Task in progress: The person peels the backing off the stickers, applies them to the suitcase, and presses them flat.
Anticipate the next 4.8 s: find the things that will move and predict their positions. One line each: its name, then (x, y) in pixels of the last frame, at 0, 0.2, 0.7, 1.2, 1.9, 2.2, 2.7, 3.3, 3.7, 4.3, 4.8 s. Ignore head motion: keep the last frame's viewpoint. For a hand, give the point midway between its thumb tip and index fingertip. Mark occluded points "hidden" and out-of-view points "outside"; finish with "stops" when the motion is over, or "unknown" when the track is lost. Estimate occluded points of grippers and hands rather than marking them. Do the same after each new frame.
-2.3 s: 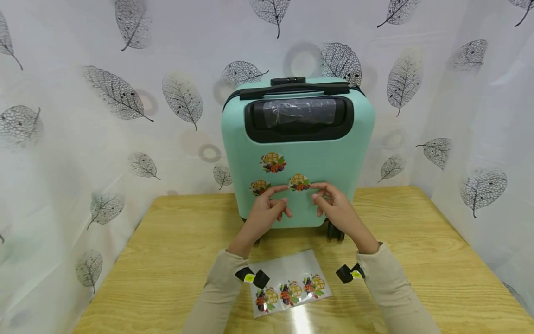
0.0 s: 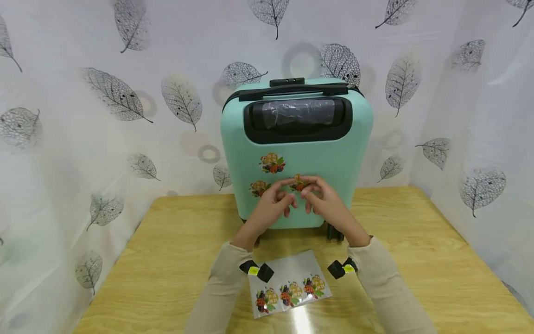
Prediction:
left hand: (295, 187) (294, 192) (295, 198) (294, 183) (296, 188) (296, 183) (293, 199) (278, 225) (277, 248) (280, 280) (264, 286)
right hand: (301, 185) (302, 189) (301, 197) (302, 183) (302, 186) (301, 181) (303, 199) (321, 218) (319, 237) (316, 266) (310, 277)

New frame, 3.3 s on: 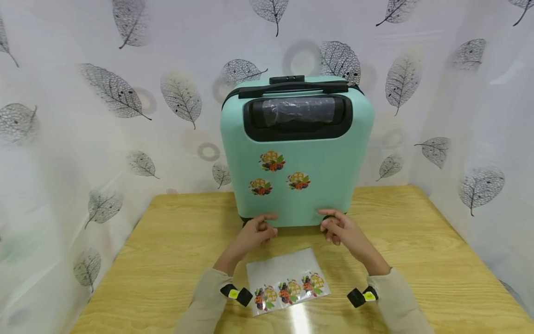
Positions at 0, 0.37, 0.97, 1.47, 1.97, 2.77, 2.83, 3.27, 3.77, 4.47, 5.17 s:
colorful fruit sticker: (266, 297) (266, 297) (266, 297) (266, 297) (266, 297) (266, 297) (266, 297) (267, 302) (278, 290) (286, 278) (287, 276)
white sticker backing sheet: (287, 280) (287, 280) (287, 280) (283, 281) (281, 281) (282, 281) (283, 282) (287, 284) (299, 275) (304, 260) (302, 250)
left hand: (277, 224) (276, 246) (279, 278) (263, 284) (245, 272) (247, 275) (248, 275) (253, 273) (266, 257) (273, 259) (280, 262)
right hand: (321, 217) (318, 235) (315, 264) (309, 275) (296, 276) (283, 279) stops

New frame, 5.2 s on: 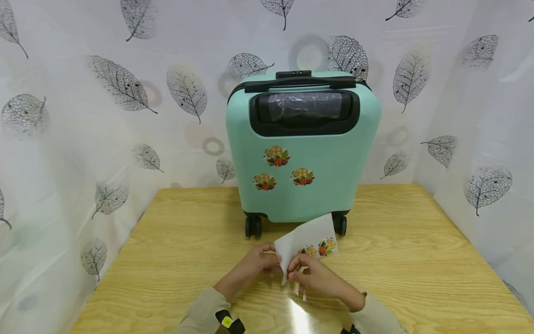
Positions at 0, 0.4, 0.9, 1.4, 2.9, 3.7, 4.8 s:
white sticker backing sheet: (305, 246) (306, 243) (305, 248) (307, 248) (305, 253) (307, 256) (302, 258)
left hand: (283, 257) (288, 263) stops

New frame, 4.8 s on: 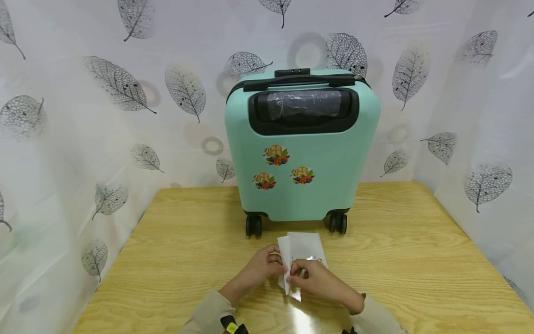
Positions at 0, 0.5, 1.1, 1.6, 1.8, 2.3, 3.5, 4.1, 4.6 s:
colorful fruit sticker: hidden (293, 283) (292, 277) (293, 270) (296, 267) (305, 260) (309, 246) (307, 241) (304, 241)
left hand: (287, 264) (288, 263) (285, 260) (280, 257) (274, 254) (267, 254) (283, 249) (300, 246) (299, 241)
right hand: (288, 282) (289, 281) (290, 277) (297, 272) (302, 270) (316, 262) (318, 248) (313, 240) (306, 242)

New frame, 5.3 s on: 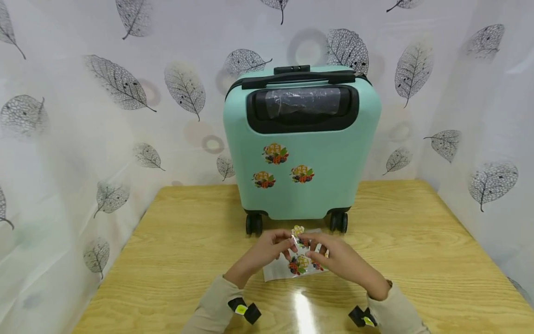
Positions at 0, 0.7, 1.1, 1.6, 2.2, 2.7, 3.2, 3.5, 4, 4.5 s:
colorful fruit sticker: (300, 237) (303, 235) (305, 238) (305, 236) (303, 236) (297, 219) (296, 208) (294, 204) (291, 204) (288, 203)
left hand: (295, 242) (293, 243) (296, 247) (294, 240) (291, 239) (287, 221) (283, 213) (281, 209) (279, 208) (276, 207)
right hand: (301, 246) (313, 233) (315, 236) (315, 238) (312, 237) (308, 221) (307, 212) (304, 209) (302, 210) (300, 209)

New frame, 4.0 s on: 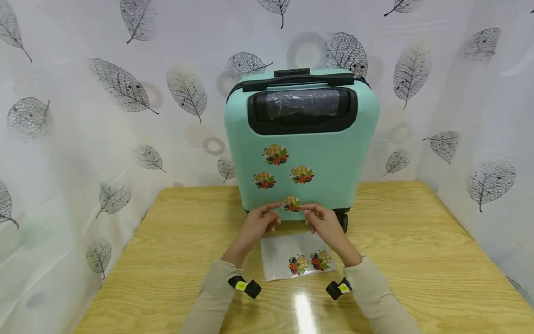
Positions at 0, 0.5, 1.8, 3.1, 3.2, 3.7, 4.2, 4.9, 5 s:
right hand: (303, 210) (300, 209) (300, 210) (290, 209) (291, 210) (290, 214) (292, 202) (293, 211) (294, 212)

